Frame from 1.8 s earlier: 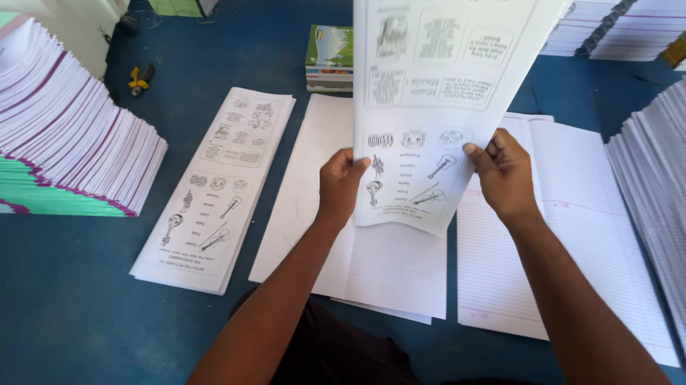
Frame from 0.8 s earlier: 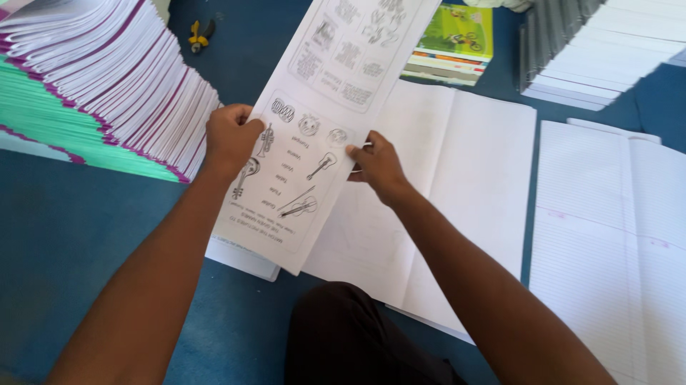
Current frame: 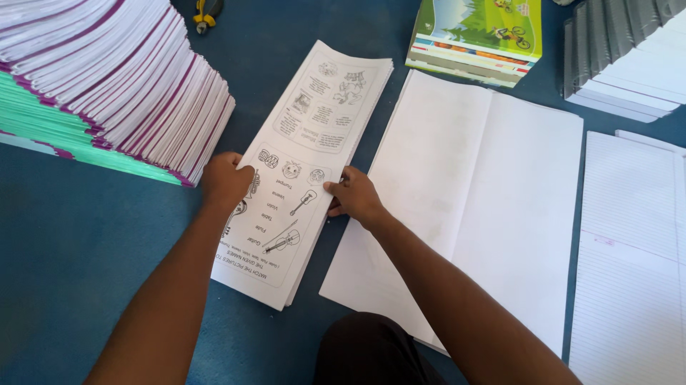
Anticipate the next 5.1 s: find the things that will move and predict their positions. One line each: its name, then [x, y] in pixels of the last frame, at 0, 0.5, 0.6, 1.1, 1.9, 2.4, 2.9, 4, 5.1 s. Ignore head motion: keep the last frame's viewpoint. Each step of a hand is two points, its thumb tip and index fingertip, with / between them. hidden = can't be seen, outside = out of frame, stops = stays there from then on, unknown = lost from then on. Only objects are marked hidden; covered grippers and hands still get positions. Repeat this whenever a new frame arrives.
large ruled paper sheet: [648, 251] [648, 251] [648, 251] [648, 251] [648, 251] [648, 251] [648, 251] [628, 261] [597, 253]
left hand: [248, 171]/[247, 169] [249, 172]/[245, 173] [249, 170]/[239, 165] [252, 174]/[239, 175] [409, 212]/[418, 205] [528, 302]/[529, 291] [585, 337]/[567, 314] [624, 326]/[592, 323] [606, 339]/[585, 318]
right hand: [326, 183]/[331, 177] [325, 184]/[341, 174] [325, 186]/[348, 172] [309, 192]/[335, 192] [445, 224]/[457, 226] [567, 306]/[578, 306] outside/[613, 371] outside outside

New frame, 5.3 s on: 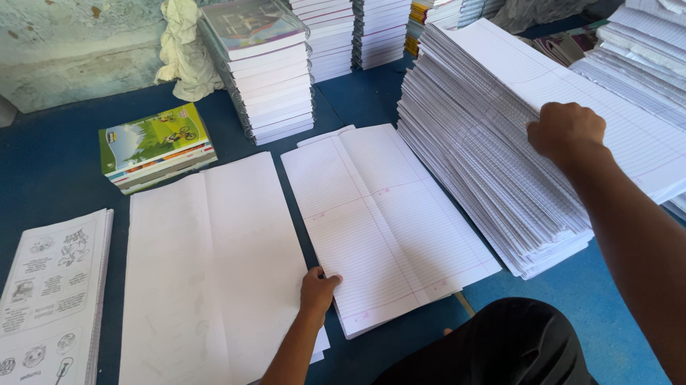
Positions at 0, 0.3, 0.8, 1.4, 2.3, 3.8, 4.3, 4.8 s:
large ruled paper sheet: [376, 207] [375, 207] [376, 208] [374, 206] [354, 217] [350, 213] [345, 209] [380, 198]
folded bundle of ruled pages: [570, 91] [569, 91] [565, 93] [522, 69] [409, 178] [410, 197] [407, 200] [430, 221]
left hand: [340, 277]/[331, 271] [338, 277]/[330, 272] [337, 273]/[332, 273] [335, 268]/[328, 267] [330, 269]/[323, 259] [340, 243]/[336, 232] [362, 231]/[357, 222] [419, 228]/[418, 223]
right hand: [527, 127]/[547, 129] [527, 132]/[546, 122] [538, 130]/[546, 124] [502, 92]/[505, 86] [424, 171]/[437, 158] [429, 195]/[430, 195] [427, 197]/[431, 197] [429, 194]/[432, 201]

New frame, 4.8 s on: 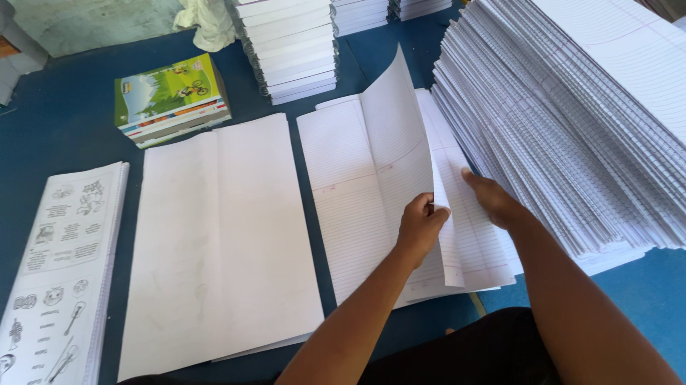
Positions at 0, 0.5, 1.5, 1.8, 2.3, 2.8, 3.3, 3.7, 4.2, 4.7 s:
white cover sheet with printed instrument pictures: [220, 235] [220, 235] [220, 235] [220, 235] [220, 235] [220, 235] [220, 235] [220, 235] [220, 235] [234, 236]
large ruled paper sheet: [407, 171] [418, 177] [417, 179] [410, 177] [407, 177] [402, 180] [402, 180] [378, 169] [301, 201] [278, 212]
left hand: [447, 212]/[446, 205] [463, 219]/[456, 208] [383, 232]/[387, 231] [381, 232]/[385, 232] [381, 231]/[382, 232] [378, 233]/[378, 234] [369, 238]/[369, 243] [269, 246]/[271, 242] [183, 297]/[149, 275] [204, 305]/[150, 280]
right hand: [464, 172]/[466, 180] [451, 177]/[466, 182] [447, 193]/[454, 195] [439, 196]/[448, 198] [436, 191]/[448, 198] [432, 192]/[441, 204] [430, 197]/[433, 192] [404, 188]/[409, 183] [325, 217]/[333, 213] [306, 235]/[314, 230]

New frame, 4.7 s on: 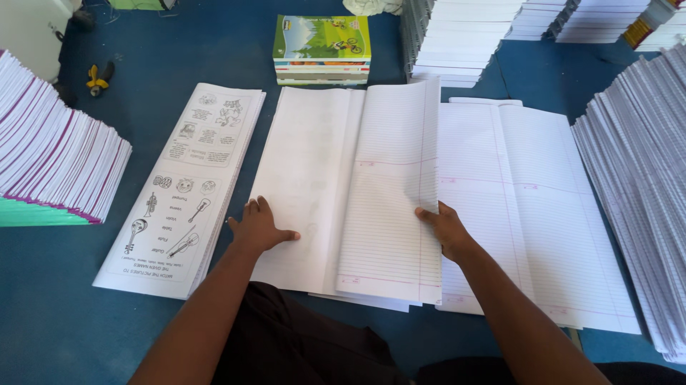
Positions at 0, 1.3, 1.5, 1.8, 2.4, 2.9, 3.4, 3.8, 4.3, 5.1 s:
white cover sheet with printed instrument pictures: [341, 187] [345, 189] [345, 187] [345, 186] [344, 187] [341, 187] [331, 185] [345, 177] [380, 175] [379, 172]
left hand: [300, 239]/[259, 199] [296, 218]/[285, 219] [281, 214]/[264, 208] [296, 215]/[251, 212] [315, 238]/[283, 218] [312, 229]/[276, 212] [300, 180]/[302, 181] [347, 180]/[353, 180] [331, 199]/[327, 198] [338, 202]/[342, 205]
right hand: [417, 210]/[420, 208] [415, 215]/[417, 212] [414, 214]/[415, 212] [414, 214]/[416, 212] [414, 214]/[418, 213] [414, 214]/[417, 212] [414, 210]/[418, 209] [410, 207]/[413, 205] [408, 215]/[404, 206] [406, 207]/[400, 207]

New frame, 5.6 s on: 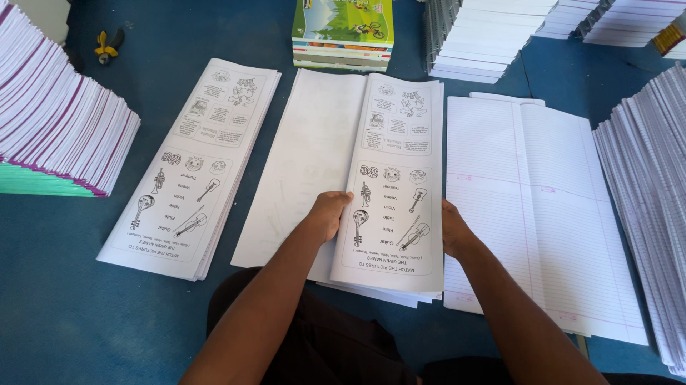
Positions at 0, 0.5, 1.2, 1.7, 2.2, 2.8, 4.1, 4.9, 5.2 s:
white cover sheet with printed instrument pictures: [393, 167] [395, 169] [398, 165] [400, 171] [399, 173] [402, 168] [431, 91] [409, 76] [348, 77]
left hand: [350, 194]/[354, 198] [364, 202]/[365, 204] [364, 196]/[369, 199] [368, 202]/[370, 204] [387, 230]/[356, 210] [364, 193]/[363, 201] [373, 134]/[373, 129] [352, 99]/[351, 105] [294, 84]/[293, 90]
right hand: [420, 201]/[414, 202] [429, 197]/[421, 198] [457, 181]/[438, 210] [440, 181]/[422, 192] [418, 209]/[423, 208] [426, 202]/[429, 191] [456, 135]/[462, 113] [438, 123]/[441, 103] [370, 130]/[374, 119]

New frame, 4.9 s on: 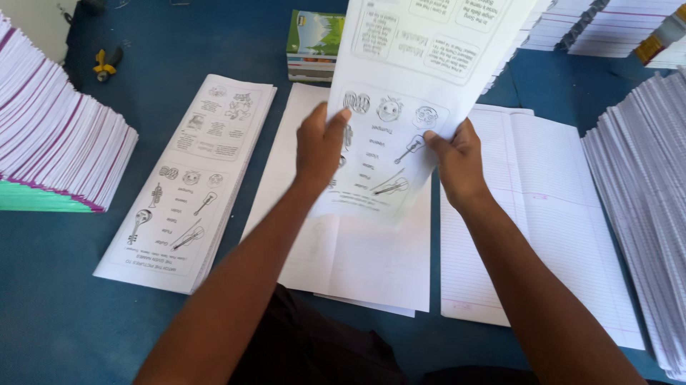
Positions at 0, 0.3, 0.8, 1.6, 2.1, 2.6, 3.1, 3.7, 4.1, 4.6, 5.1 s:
white cover sheet with printed instrument pictures: [400, 91] [344, 93] [233, 120] [196, 162] [201, 168] stops
left hand: [346, 113]/[346, 119] [291, 101]/[290, 106] [174, 125]/[171, 131] [151, 169]/[146, 176] [161, 177]/[147, 169] [160, 177]/[158, 182] [165, 186]/[147, 174] [267, 161]/[258, 140] [356, 195]/[351, 185] [421, 236]/[417, 222] [446, 266]/[431, 245]
right hand: [429, 135]/[432, 116] [364, 142]/[368, 132] [249, 159]/[255, 156] [213, 185]/[219, 185] [216, 188]/[225, 186] [219, 195]/[229, 195] [212, 195]/[228, 196] [284, 173]/[295, 179] [366, 198]/[374, 204] [457, 242]/[461, 246] [451, 279]/[470, 261]

